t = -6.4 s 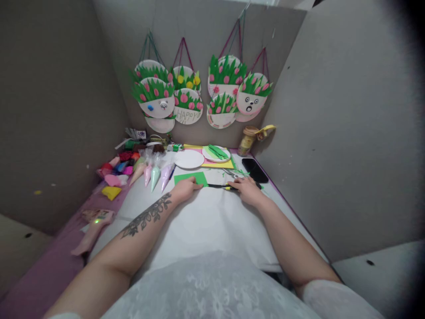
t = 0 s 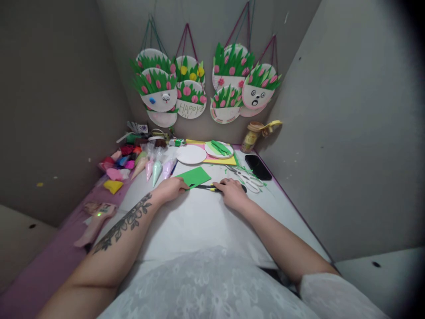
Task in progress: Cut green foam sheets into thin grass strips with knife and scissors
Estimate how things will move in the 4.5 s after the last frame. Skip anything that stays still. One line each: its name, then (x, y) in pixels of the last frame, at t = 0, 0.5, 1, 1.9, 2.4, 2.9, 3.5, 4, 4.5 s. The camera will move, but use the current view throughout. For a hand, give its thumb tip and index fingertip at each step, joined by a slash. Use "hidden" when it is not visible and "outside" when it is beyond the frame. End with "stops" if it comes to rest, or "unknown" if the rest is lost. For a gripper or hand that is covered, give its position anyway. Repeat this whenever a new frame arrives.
black and yellow utility knife: (216, 189) (215, 190) (217, 191) (208, 194) (202, 199) (235, 179) (240, 186) stops
thin green foam strip: hidden hidden hidden hidden hidden hidden (222, 182) (215, 178) (195, 178)
left hand: (185, 190)/(190, 191) (188, 191)/(189, 194) (187, 191)/(190, 193) (183, 189)/(191, 190) (182, 189)/(190, 190) (189, 189)/(188, 188) (208, 191)/(202, 199) (197, 181)/(192, 190) (204, 184)/(201, 192)
right hand: (224, 192)/(213, 184) (224, 192)/(213, 185) (226, 194)/(214, 187) (218, 197)/(206, 189) (215, 201)/(200, 194) (242, 184)/(237, 174) (211, 186)/(214, 192) (234, 170)/(237, 174) (210, 190)/(213, 191)

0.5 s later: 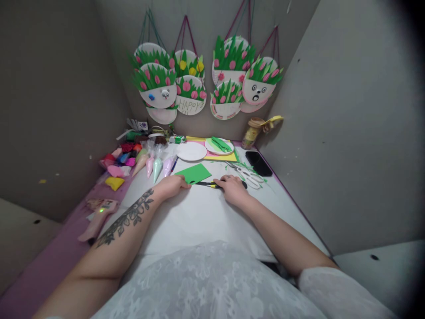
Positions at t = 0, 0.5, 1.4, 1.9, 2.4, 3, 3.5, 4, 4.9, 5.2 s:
black and yellow utility knife: (216, 186) (217, 187) (209, 190) (202, 195) (235, 175) (241, 182) stops
white scissors: (248, 176) (248, 176) (248, 176) (248, 176) (248, 176) (248, 176) (248, 176) (248, 176) (250, 175) (258, 161)
thin green foam strip: hidden hidden hidden hidden hidden (223, 178) (215, 174) (195, 174) (188, 172) (190, 174)
left hand: (188, 187)/(190, 190) (188, 187)/(191, 189) (184, 185)/(192, 186) (182, 186)/(190, 186) (189, 185)/(188, 184) (208, 187)/(202, 195) (197, 177)/(192, 186) (205, 180)/(201, 188) (199, 178)/(195, 185) (200, 180)/(197, 186)
right hand: (225, 188)/(213, 181) (226, 190)/(214, 183) (219, 193)/(206, 185) (215, 197)/(200, 190) (243, 180)/(238, 171) (211, 182)/(214, 188) (234, 166)/(237, 170) (211, 186)/(213, 187) (252, 178)/(254, 178) (253, 164)/(251, 165)

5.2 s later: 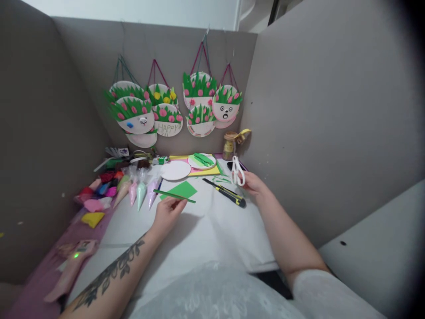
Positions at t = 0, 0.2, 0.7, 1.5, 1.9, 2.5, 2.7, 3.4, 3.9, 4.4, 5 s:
white scissors: (237, 173) (235, 176) (201, 192) (194, 203) (193, 203) (194, 204) (194, 203) (196, 202) (197, 202) stops
thin green foam strip: (175, 196) (177, 196) (157, 174) (154, 182) (154, 181) (155, 181) (155, 181) (158, 179) (161, 180) (165, 180) (167, 180)
left hand: (186, 200)/(184, 207) (187, 202)/(184, 208) (172, 174)/(171, 181) (171, 183)/(170, 183) (172, 184)/(170, 183) (171, 184)/(170, 184) (172, 185)/(170, 184) (173, 182)/(169, 186) (174, 182)/(171, 186) stops
right hand: (234, 175)/(233, 177) (233, 176)/(231, 176) (203, 208)/(201, 200) (202, 219)/(201, 211) (202, 220)/(200, 212) (203, 220)/(200, 212) (203, 220)/(200, 212) (206, 218)/(204, 211) (209, 217)/(205, 211) (211, 217)/(208, 211) (212, 216)/(208, 210)

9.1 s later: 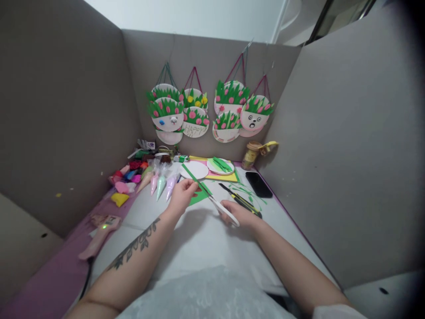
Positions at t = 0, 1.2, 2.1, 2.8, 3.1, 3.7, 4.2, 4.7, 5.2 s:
thin green foam strip: (196, 180) (197, 181) (198, 181) (198, 182) (199, 183) (201, 185) (200, 185) (203, 189) (205, 190)

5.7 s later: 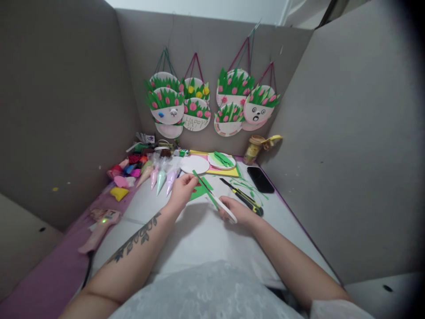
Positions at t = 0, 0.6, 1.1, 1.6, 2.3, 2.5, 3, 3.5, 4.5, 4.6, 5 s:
thin green foam strip: (205, 189) (206, 190) (207, 196) (206, 196) (207, 193) (208, 193) (214, 197) (215, 199) (209, 189) (202, 183) (215, 198)
left hand: (200, 177)/(198, 182) (201, 180)/(200, 184) (202, 183)/(200, 187) (202, 184)/(200, 188) (199, 178)/(196, 181) (201, 179)/(198, 183) (215, 189)/(211, 194) (217, 195)/(212, 202) (210, 186)/(202, 193) (201, 178)/(195, 187) (219, 199)/(219, 201)
right hand: (224, 218)/(222, 210) (225, 216)/(223, 209) (225, 215)/(225, 210) (225, 213)/(225, 209) (218, 202)/(216, 197) (219, 197)/(215, 199) (213, 202)/(213, 211) (214, 201)/(215, 211) (218, 203)/(221, 208) (220, 200)/(222, 205) (217, 200)/(215, 192)

